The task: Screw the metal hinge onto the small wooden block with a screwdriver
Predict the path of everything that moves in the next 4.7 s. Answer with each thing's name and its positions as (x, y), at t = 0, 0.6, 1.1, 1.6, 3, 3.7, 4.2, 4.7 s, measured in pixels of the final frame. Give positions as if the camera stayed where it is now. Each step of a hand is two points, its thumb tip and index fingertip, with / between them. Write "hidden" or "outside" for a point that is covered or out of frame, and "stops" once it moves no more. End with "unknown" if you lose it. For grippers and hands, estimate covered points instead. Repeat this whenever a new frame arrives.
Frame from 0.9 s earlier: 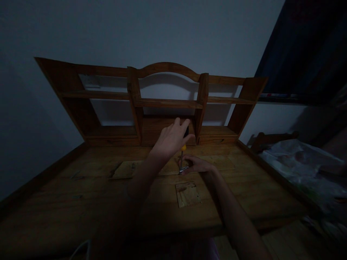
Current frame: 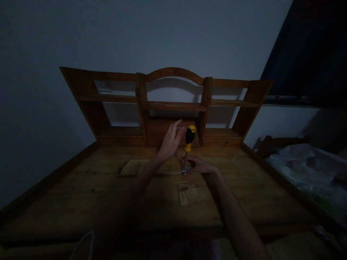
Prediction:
left hand: (184, 130)/(183, 122) (189, 163)/(186, 150) (191, 171)/(187, 160) unknown
right hand: (186, 175)/(183, 165) (194, 140)/(191, 129) (186, 132)/(179, 132) (188, 140)/(180, 132) (183, 134)/(184, 130) (181, 134)/(186, 131) (179, 132)/(186, 129) (182, 131)/(186, 127)

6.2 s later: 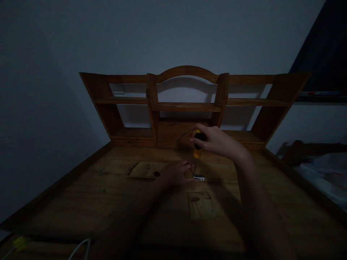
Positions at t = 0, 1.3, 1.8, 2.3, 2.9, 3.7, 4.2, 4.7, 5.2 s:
yellow and black screwdriver: (197, 151) (197, 151) (198, 152) (198, 152) (199, 152) (222, 134) (222, 138) stops
left hand: (196, 183)/(196, 168) (197, 183)/(196, 167) (197, 183)/(195, 168) (197, 183)/(196, 168) (197, 183)/(196, 167) (198, 184)/(200, 170) (201, 180)/(198, 174) (202, 179)/(199, 177) (203, 180)/(200, 179)
right hand: (193, 140)/(192, 132) (194, 139)/(191, 134) (195, 141)/(192, 134) (197, 141)/(192, 134) (196, 141)/(196, 137) (222, 121)/(221, 111) stops

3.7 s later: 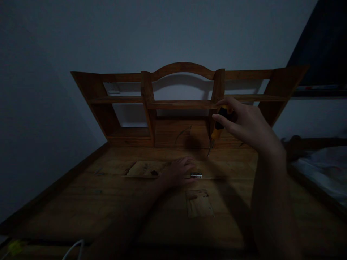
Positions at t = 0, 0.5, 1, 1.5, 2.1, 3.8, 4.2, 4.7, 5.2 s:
left hand: (195, 182)/(197, 168) (198, 178)/(196, 172) (199, 177)/(196, 175) stops

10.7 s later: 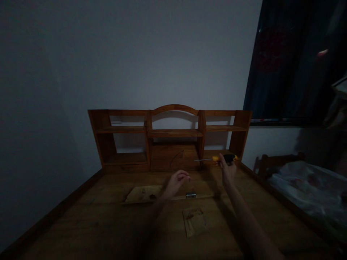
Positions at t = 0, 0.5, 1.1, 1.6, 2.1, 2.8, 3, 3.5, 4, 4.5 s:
yellow and black screwdriver: (219, 159) (214, 162) (214, 167) (209, 168) (206, 168) (200, 162) (199, 163) (196, 165) stops
left hand: (190, 177)/(188, 177) (197, 187)/(196, 187) (196, 189)/(196, 188) (196, 190)/(195, 188) (196, 191)/(195, 189) (195, 190)/(195, 187) (196, 190)/(195, 188) (196, 192)/(195, 190) (195, 187)/(196, 191) (195, 187)/(196, 192)
right hand: (220, 156)/(223, 158) (210, 163)/(218, 160) (212, 165)/(217, 163) (206, 168)/(211, 166) (202, 169)/(208, 166) (198, 165)/(199, 158) (195, 166)/(199, 156) (194, 169)/(194, 165) (195, 168)/(194, 168) (196, 168)/(194, 164)

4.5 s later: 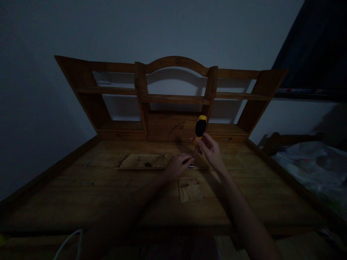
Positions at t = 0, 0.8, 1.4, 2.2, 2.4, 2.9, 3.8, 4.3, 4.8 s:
left hand: (195, 160)/(195, 164) (195, 159)/(196, 162) (196, 163)/(195, 163) (194, 168)/(192, 162) stops
right hand: (197, 140)/(196, 135) (200, 132)/(199, 123) (194, 130)/(198, 122) (195, 130)/(192, 124) (190, 128)/(192, 124) (189, 125)/(194, 125) (194, 128)/(192, 123) (193, 124)/(195, 122) (191, 127)/(195, 123)

